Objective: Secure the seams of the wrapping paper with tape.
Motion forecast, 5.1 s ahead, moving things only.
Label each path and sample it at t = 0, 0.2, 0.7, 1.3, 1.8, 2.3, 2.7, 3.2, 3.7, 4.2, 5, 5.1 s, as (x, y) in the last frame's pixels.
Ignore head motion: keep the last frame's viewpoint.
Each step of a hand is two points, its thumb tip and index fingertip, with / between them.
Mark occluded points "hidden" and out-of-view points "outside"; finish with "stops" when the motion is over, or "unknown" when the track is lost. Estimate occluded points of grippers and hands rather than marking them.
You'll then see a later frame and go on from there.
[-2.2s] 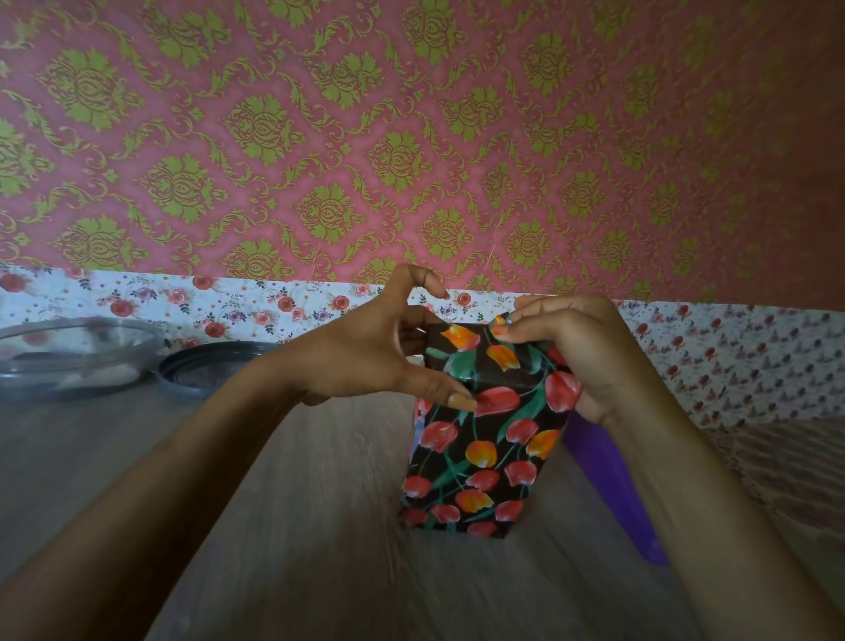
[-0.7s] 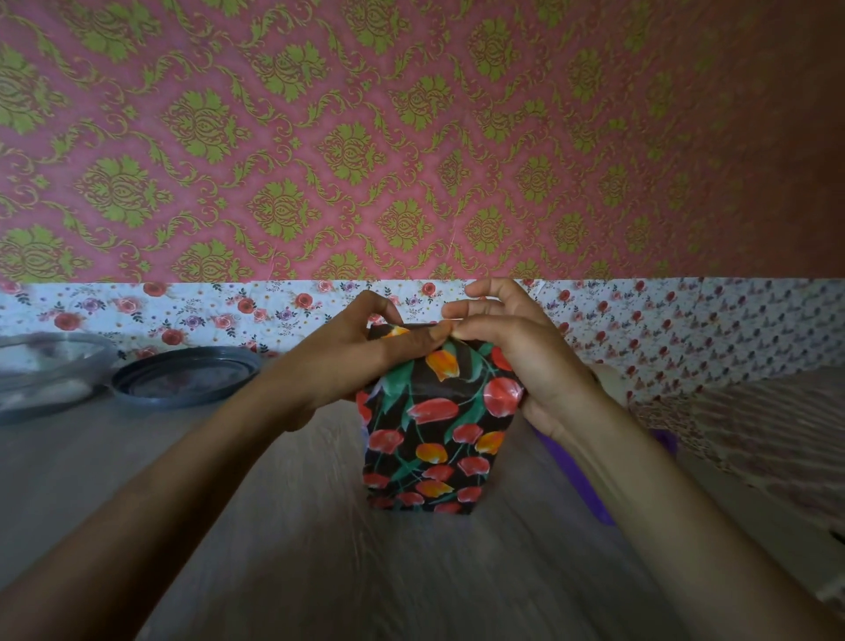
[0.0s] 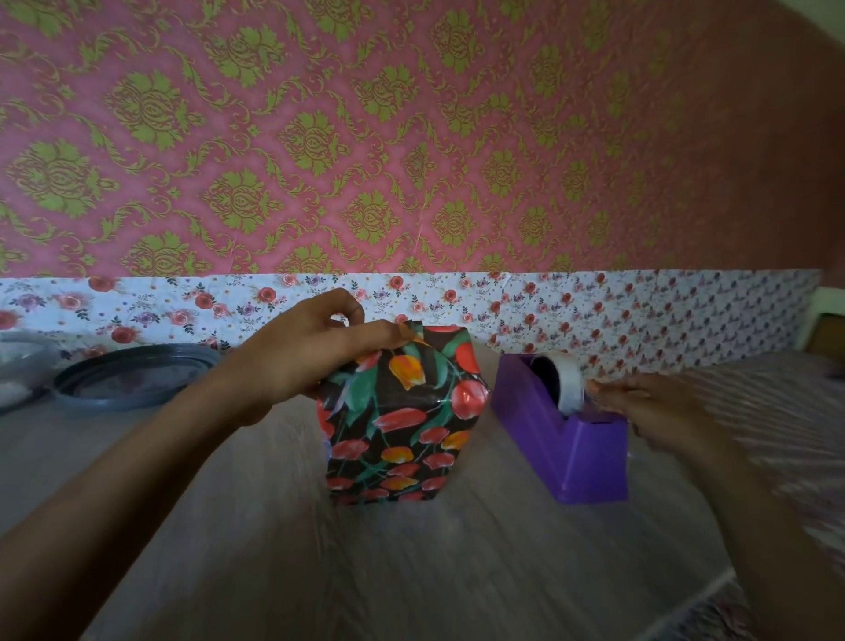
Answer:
box wrapped in black tulip-print paper: (399, 414) (401, 413) (408, 412) (409, 413) (406, 418) (405, 416) (408, 417) (411, 425) (398, 426) (418, 433) (415, 427) (409, 417)
left hand: (420, 343)/(374, 338) (408, 331)/(375, 344) (428, 324)/(372, 344) (424, 320)/(373, 344) (425, 342)/(371, 350) (411, 286)/(387, 342) (428, 342)/(374, 341) (420, 380)/(417, 341) (410, 332)/(394, 296) (401, 375)/(417, 356) (407, 346)/(446, 357) (396, 349)/(413, 371)
right hand: (586, 387)/(591, 393) (583, 401)/(611, 383) (607, 452)/(609, 441) (594, 435)/(593, 443) (420, 331)/(401, 323) (412, 339)/(417, 310) (428, 341)/(452, 332) (403, 511)/(426, 365) (405, 475)/(426, 381) (413, 479)/(436, 388) (410, 473)/(439, 394) (398, 464)/(427, 383)

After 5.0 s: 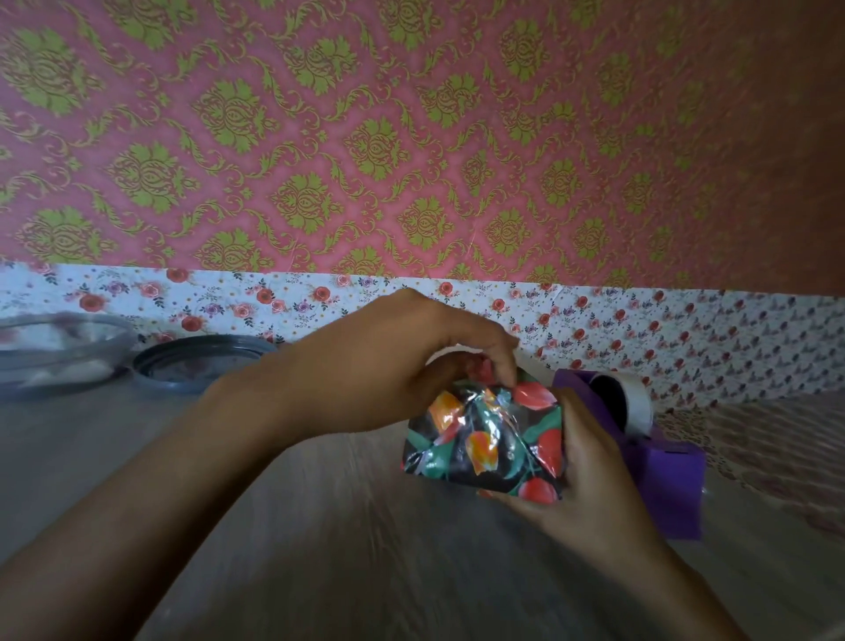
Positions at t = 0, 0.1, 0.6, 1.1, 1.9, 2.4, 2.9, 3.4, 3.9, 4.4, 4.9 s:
box wrapped in black tulip-print paper: (486, 437) (481, 427) (547, 407) (575, 387) (489, 372) (452, 386) (461, 402) (472, 404) (459, 426) (464, 431) (469, 425)
left hand: (489, 354)/(526, 368) (479, 357)/(491, 380) (465, 351)/(463, 326) (443, 342)/(455, 322) (452, 305)/(483, 300) (462, 374)/(472, 372) (475, 364)/(502, 338) (472, 359)/(511, 319) (467, 340)/(493, 300) (483, 383)/(504, 305) (491, 360)/(496, 313)
right hand: (473, 484)/(507, 406) (462, 474)/(496, 394) (509, 446)/(510, 362) (527, 437)/(519, 341) (470, 406)/(503, 311) (451, 467)/(467, 351) (460, 476)/(475, 360) (463, 473)/(488, 329) (456, 419)/(514, 286) (468, 418)/(504, 309) (479, 405)/(505, 325)

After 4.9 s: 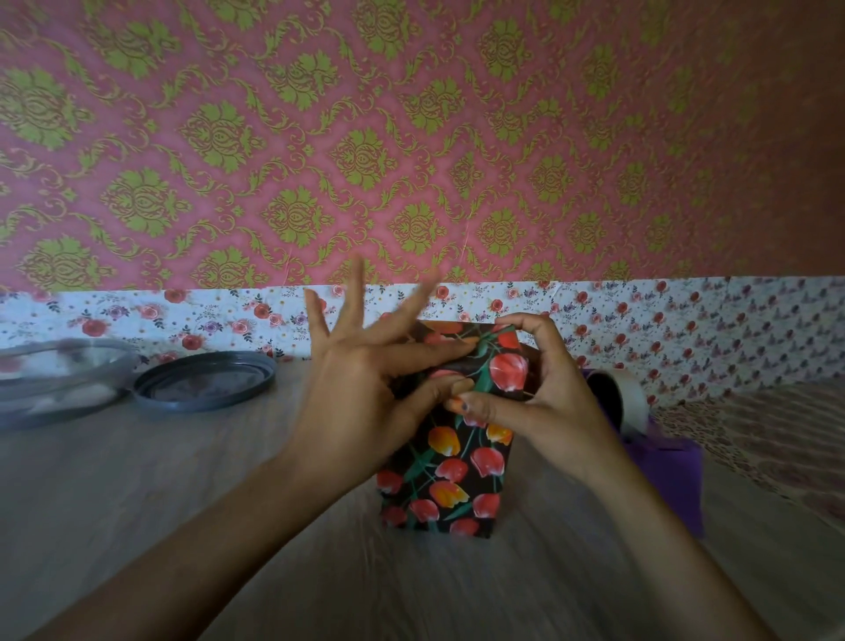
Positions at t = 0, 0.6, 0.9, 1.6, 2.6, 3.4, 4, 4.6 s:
box wrapped in black tulip-print paper: (449, 434) (445, 427) (448, 424) (437, 420) (446, 428) (462, 428) stops
left hand: (464, 368)/(470, 319) (457, 357)/(472, 326) (459, 354)/(478, 329) (453, 359)/(475, 334) (455, 386)/(470, 352) (448, 382)/(470, 354) (446, 395)/(403, 329) (388, 321)/(370, 299)
right hand: (457, 413)/(485, 330) (484, 442)/(496, 331) (686, 374)/(697, 363) (670, 416)/(679, 414) (632, 367)/(621, 371) (418, 346)/(420, 342) (484, 373)/(492, 326) (494, 366)/(530, 316)

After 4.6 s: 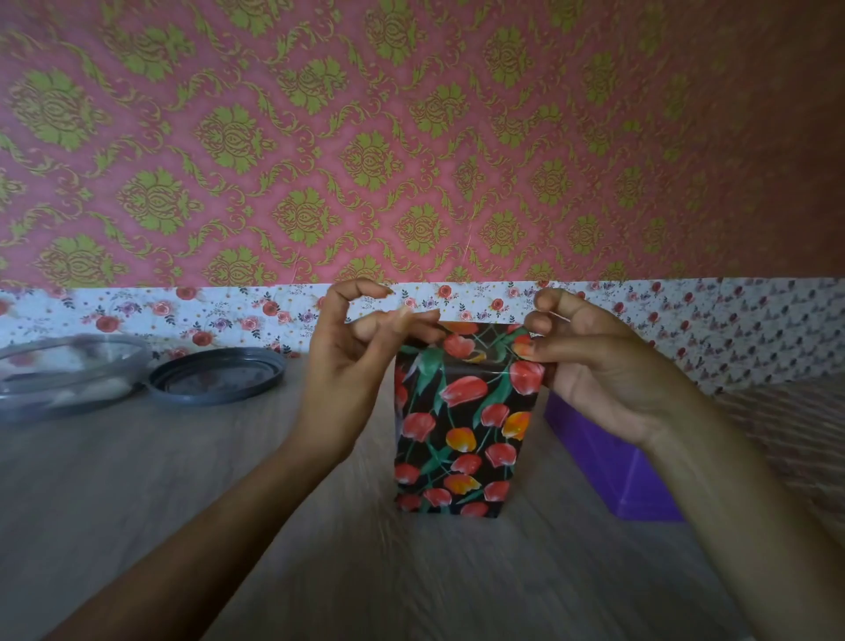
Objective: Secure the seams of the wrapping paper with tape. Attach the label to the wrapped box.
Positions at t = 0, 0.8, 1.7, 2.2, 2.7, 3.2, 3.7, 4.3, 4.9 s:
box wrapped in black tulip-print paper: (465, 419) (358, 496) (349, 490) (358, 492) stops
white floral gift label: hidden hidden hidden hidden hidden hidden (98, 358) (223, 323) (449, 498)
left hand: (414, 317)/(394, 297) (349, 600)/(343, 461) (324, 595)/(319, 477) (279, 558)/(278, 470) (1, 333)/outside (100, 380)/(114, 359) (104, 346)/(102, 334) (242, 300)/(230, 272) (424, 539)/(412, 466)
right hand: (506, 359)/(540, 313) (417, 560)/(371, 465) (379, 415)/(358, 385) (327, 399)/(323, 373) (131, 468)/(135, 412) (131, 469)/(108, 410) (126, 471)/(113, 410) (259, 295)/(259, 280) (523, 483)/(495, 471)

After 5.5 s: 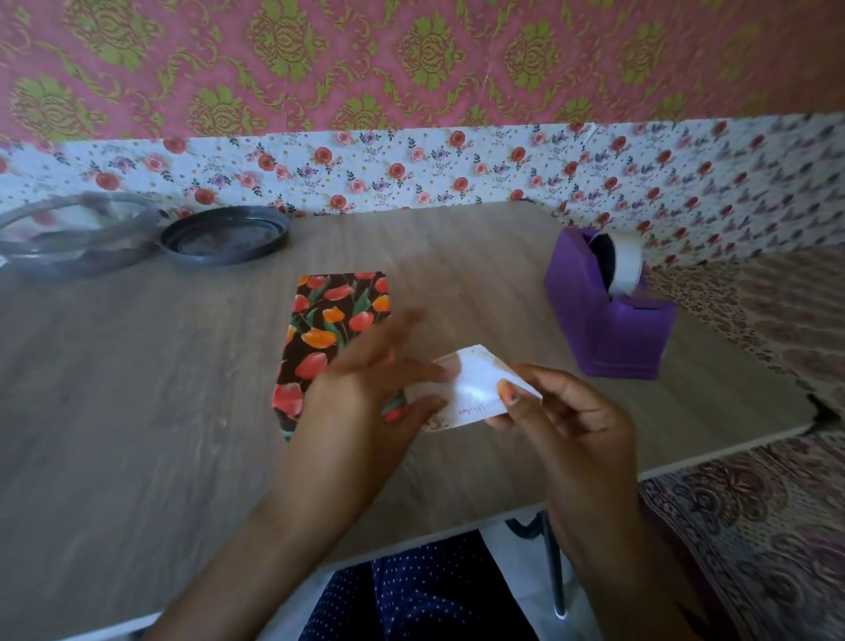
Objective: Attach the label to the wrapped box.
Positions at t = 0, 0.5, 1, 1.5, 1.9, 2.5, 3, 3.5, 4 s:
white floral gift label: (471, 389) (493, 371) (478, 365) (471, 361) (471, 363) (462, 360) (460, 367) (458, 365) (517, 393)
left hand: (442, 397)/(454, 375) (499, 421)/(502, 418) (507, 403)/(517, 390) (494, 382)/(511, 391) (508, 399)/(521, 397) (513, 395)/(522, 410) (508, 414)/(523, 420) (511, 401)/(523, 412) (544, 399)/(534, 389)
right hand: (496, 390)/(500, 375) (535, 367)/(526, 359) (510, 410)/(507, 375) (500, 407)/(512, 376) (523, 394)/(508, 378) (522, 411)/(503, 384) (526, 408)/(513, 415) (529, 411)/(507, 405) (536, 419)/(531, 390)

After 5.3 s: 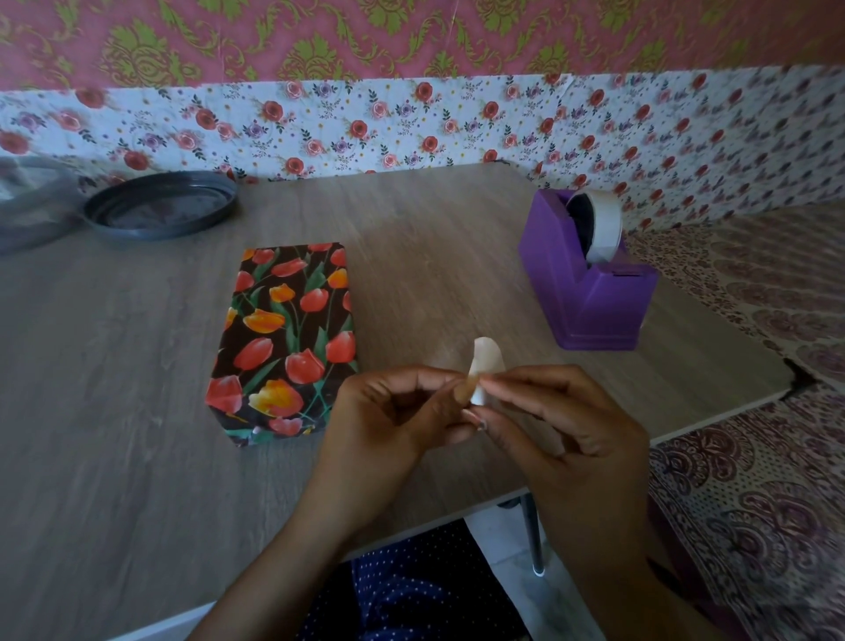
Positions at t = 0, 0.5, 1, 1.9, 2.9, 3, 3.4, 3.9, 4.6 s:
purple tape dispenser: (588, 270) (588, 270) (588, 270) (588, 270) (588, 270) (588, 270) (592, 269) (592, 282) (614, 253)
white floral gift label: (485, 366) (486, 414) (476, 410) (499, 383) (522, 309) (513, 307) (519, 310) (522, 311) (430, 236)
left hand: (471, 397)/(490, 394) (503, 401)/(498, 387) (494, 439)/(496, 373) (486, 381)/(492, 384) (509, 321)/(522, 327) (503, 319)/(512, 323) (509, 319)/(519, 315) (510, 317)/(521, 315) (433, 250)/(401, 234)
right hand: (482, 401)/(483, 353) (510, 386)/(491, 378) (511, 390)/(485, 372) (532, 390)/(502, 388) (561, 348)/(563, 353) (576, 337)/(598, 323) (572, 308)/(642, 247) (568, 319)/(657, 250) (468, 238)/(480, 210)

